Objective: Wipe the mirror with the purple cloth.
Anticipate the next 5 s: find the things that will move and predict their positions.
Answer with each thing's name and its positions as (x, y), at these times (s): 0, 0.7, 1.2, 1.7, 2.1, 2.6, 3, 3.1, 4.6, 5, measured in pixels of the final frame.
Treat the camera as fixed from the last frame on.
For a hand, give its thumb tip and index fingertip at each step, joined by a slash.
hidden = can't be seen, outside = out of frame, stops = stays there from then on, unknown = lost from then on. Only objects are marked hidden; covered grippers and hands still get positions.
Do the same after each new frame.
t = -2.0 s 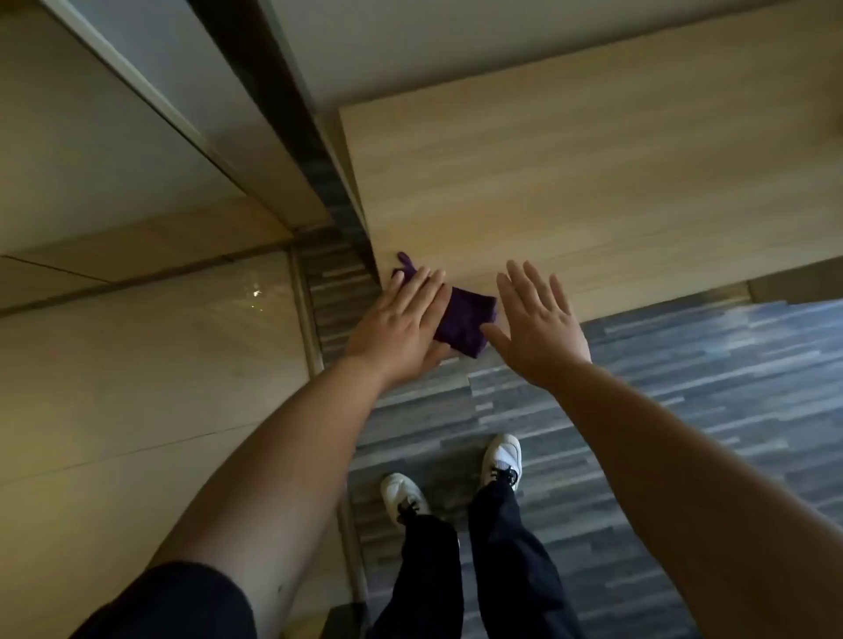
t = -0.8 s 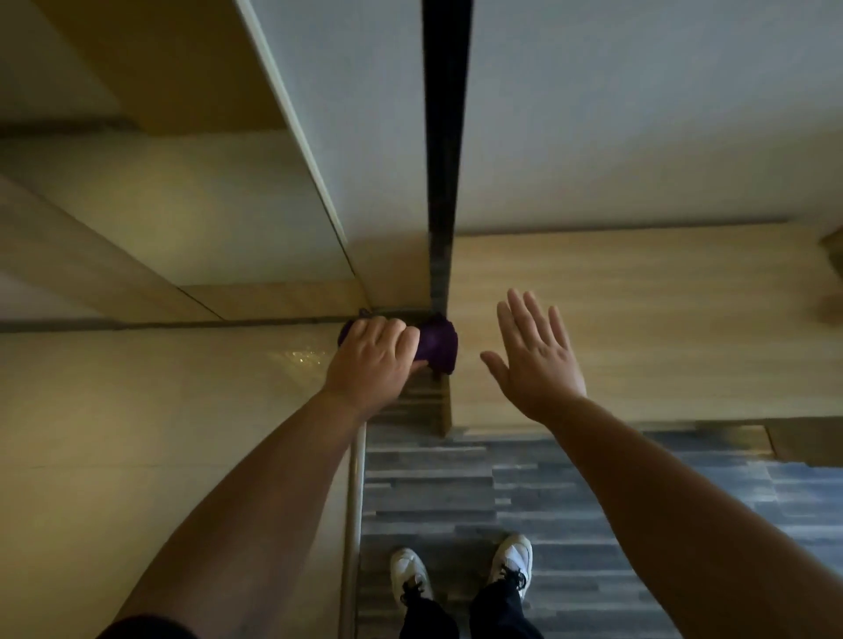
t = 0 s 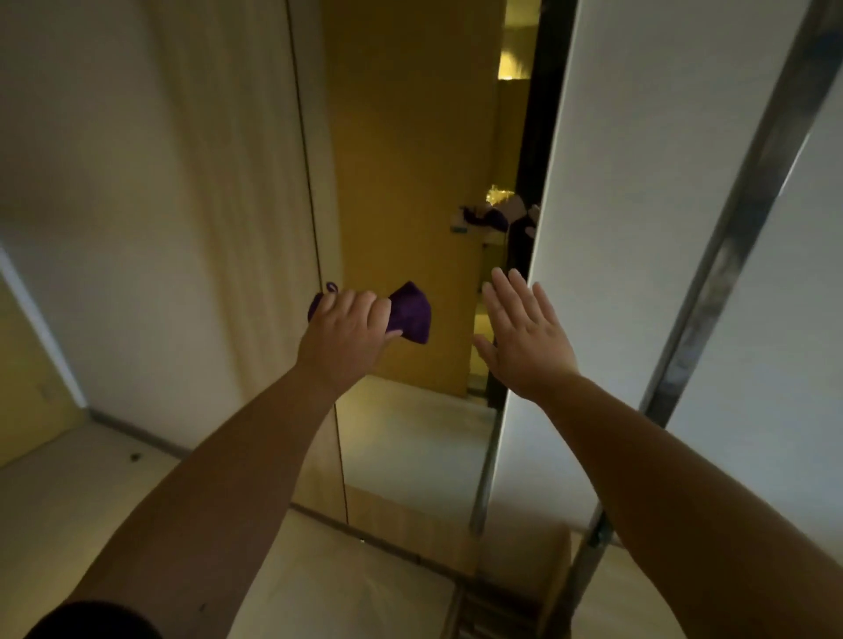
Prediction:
purple cloth: (375, 312) (338, 178) (344, 105) (334, 40) outside outside outside outside outside (393, 113)
left hand: (396, 324)/(370, 310) (358, 189)/(330, 175) (361, 115)/(338, 100) (346, 44)/(327, 28) outside outside outside (349, 3)/outside (410, 18)/outside (406, 129)/(407, 99)
right hand: (473, 329)/(490, 282) (428, 188)/(441, 138) (422, 100)/(435, 55) (417, 27)/outside (422, 5)/outside (424, 7)/outside (424, 7)/outside (423, 6)/outside outside outside

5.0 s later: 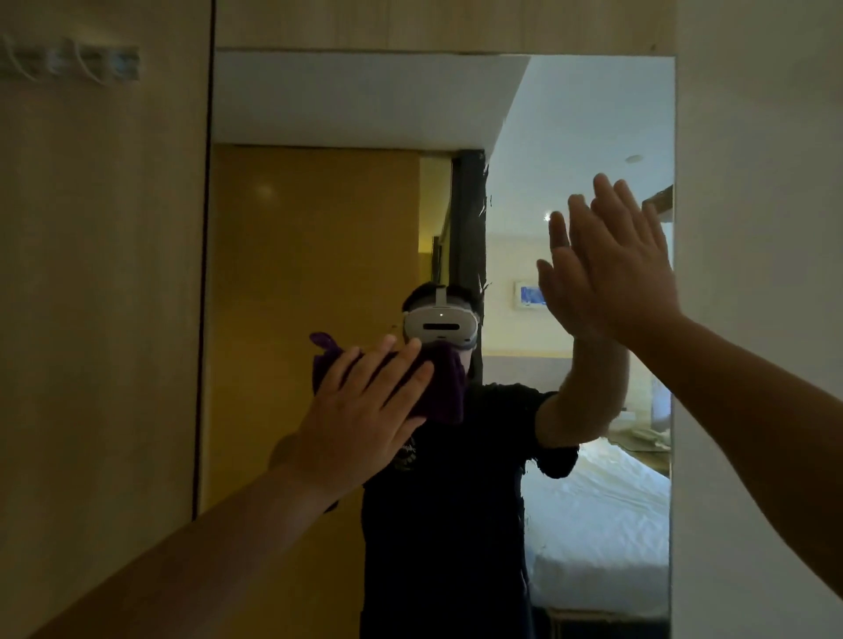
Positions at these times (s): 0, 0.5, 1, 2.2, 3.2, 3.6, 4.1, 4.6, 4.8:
purple cloth: (391, 382) (463, 149) (507, 192) (593, 58) (555, 465) (334, 504) (236, 401) (268, 393) (262, 597)
left hand: (417, 408)/(417, 361) (475, 150)/(476, 108) (538, 214)/(536, 166) (623, 61)/(623, 15) (570, 465)/(592, 435) (349, 502)/(364, 467) (263, 418)/(257, 376) (299, 421)/(296, 371) (284, 620)/(301, 576)
right hand: (564, 243)/(576, 198) (592, 259)/(605, 210) (603, 253)/(607, 211) (681, 266)/(703, 223) (706, 296)/(704, 258) (466, 466)/(476, 407) (392, 489)/(419, 430) stops

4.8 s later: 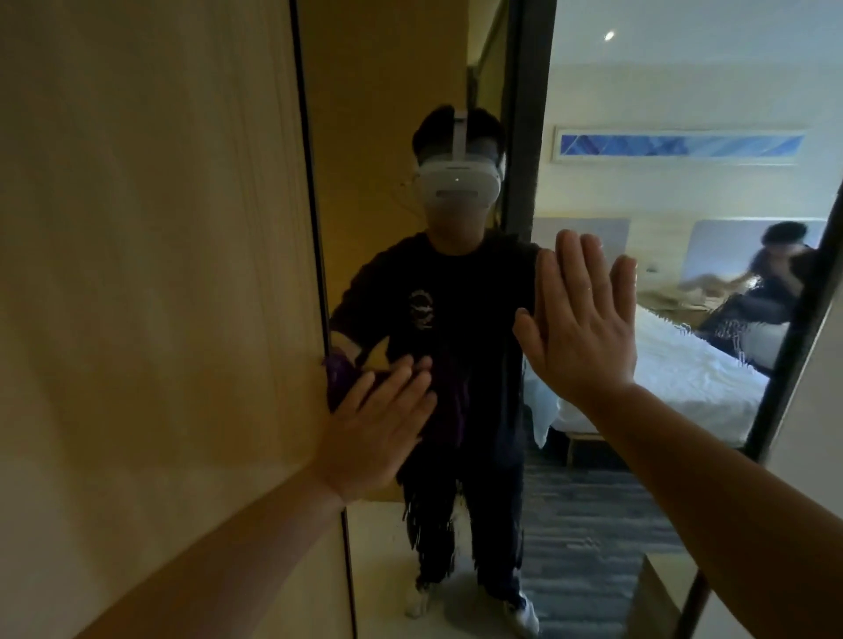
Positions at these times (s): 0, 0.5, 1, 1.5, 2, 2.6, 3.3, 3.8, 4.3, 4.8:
purple cloth: (395, 402) (414, 426) outside (501, 376) (523, 388) (676, 74) (604, 428) (788, 36) (773, 282) (680, 467)
left hand: (416, 420)/(430, 386) (418, 423)/(438, 399) outside (524, 400)/(541, 353) (525, 384)/(557, 361) (715, 110)/(726, 29) (629, 429)/(642, 410) (797, 65)/outside (810, 314)/(828, 257) (696, 480)/(719, 458)
right hand: (522, 307)/(555, 245) (577, 302)/(598, 241) (672, 280)/(708, 215) (672, 278)/(716, 211) (720, 272)/(766, 203) (725, 270)/(754, 210) (771, 261)/(797, 201) outside outside outside

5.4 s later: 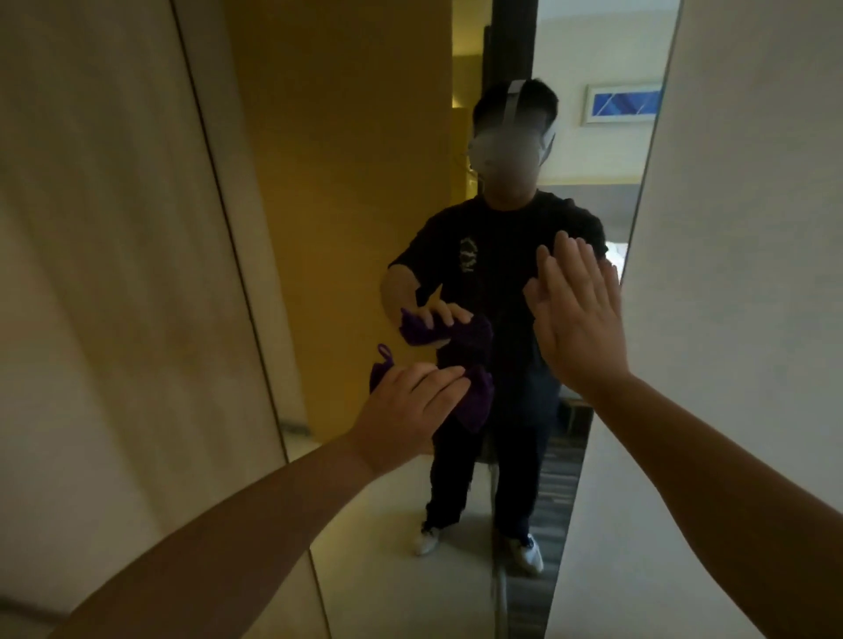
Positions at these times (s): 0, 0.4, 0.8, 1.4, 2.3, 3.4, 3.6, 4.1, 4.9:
purple cloth: (435, 391) (340, 366) (338, 398) (334, 482) (318, 477) (383, 320) (385, 391) (384, 487) (461, 304)
left hand: (443, 391)/(461, 375) (349, 363)/(362, 348) (353, 397)/(351, 383) (345, 494)/(345, 455) (338, 483)/(330, 463) (406, 336)/(399, 295) (408, 410)/(402, 370) (402, 497)/(396, 477) (482, 318)/(480, 278)
right hand: (543, 296)/(551, 252) (449, 358)/(452, 314) (444, 414)/(450, 380) (430, 464)/(442, 431) (427, 471)/(440, 434) (473, 447)/(497, 407) (474, 444)/(497, 407) (483, 448)/(501, 413) (525, 453)/(548, 418)

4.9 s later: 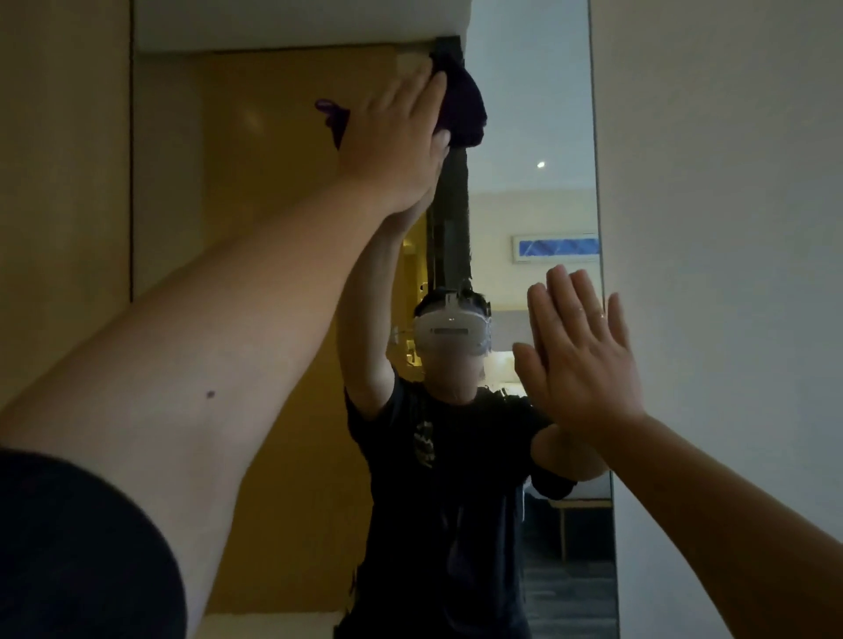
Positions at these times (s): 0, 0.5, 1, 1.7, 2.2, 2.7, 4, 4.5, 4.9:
purple cloth: (415, 115) (418, 489) (418, 491) (521, 123) (531, 413) (468, 503) outside (206, 565) (312, 386)
left hand: (441, 126)/(435, 74) (449, 521)/(452, 465) (430, 503)/(452, 467) (554, 140)/(548, 89) (565, 447)/(572, 393) (477, 503)/(498, 479) outside (212, 572)/(232, 524) (338, 395)/(342, 359)
right hand: (522, 339)/(544, 283) (527, 336)/(543, 285) (639, 326)/(657, 282) (633, 337)/(656, 288) (636, 336)/(657, 287) (601, 390)/(631, 334) (385, 567)/(401, 504) (454, 557)/(461, 490) (476, 531)/(485, 469)

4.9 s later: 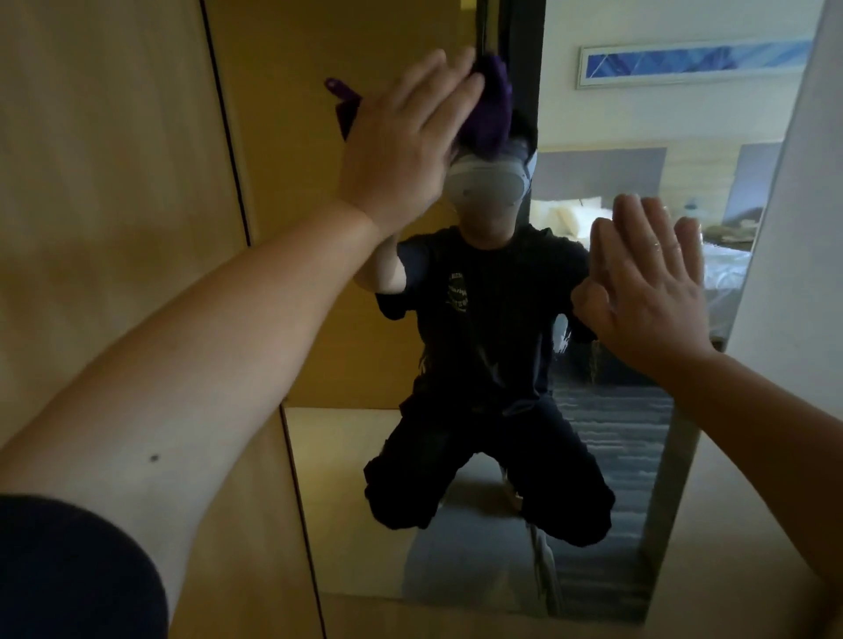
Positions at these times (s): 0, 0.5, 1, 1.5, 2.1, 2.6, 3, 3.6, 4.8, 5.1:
purple cloth: (428, 112) (434, 434) (482, 242) (560, 221) (532, 419) (715, 45) (650, 376) (572, 491) (361, 557) (387, 473)
left hand: (457, 124)/(465, 72) (449, 452)/(476, 426) (491, 249)/(509, 215) (600, 249)/(613, 186) (563, 422)/(576, 405) (732, 64)/(760, 5) (681, 404)/(711, 362) (587, 489)/(605, 474) (376, 567)/(397, 547) (389, 466)/(403, 444)
right hand: (595, 276)/(610, 219) (598, 273)/(612, 217) (668, 282)/(699, 219) (678, 277)/(703, 217) (767, 258)/(815, 206) (751, 275)/(798, 218) (746, 276)/(794, 221) (682, 362)/(710, 299) (539, 438)/(544, 394) (547, 440)/(541, 397)

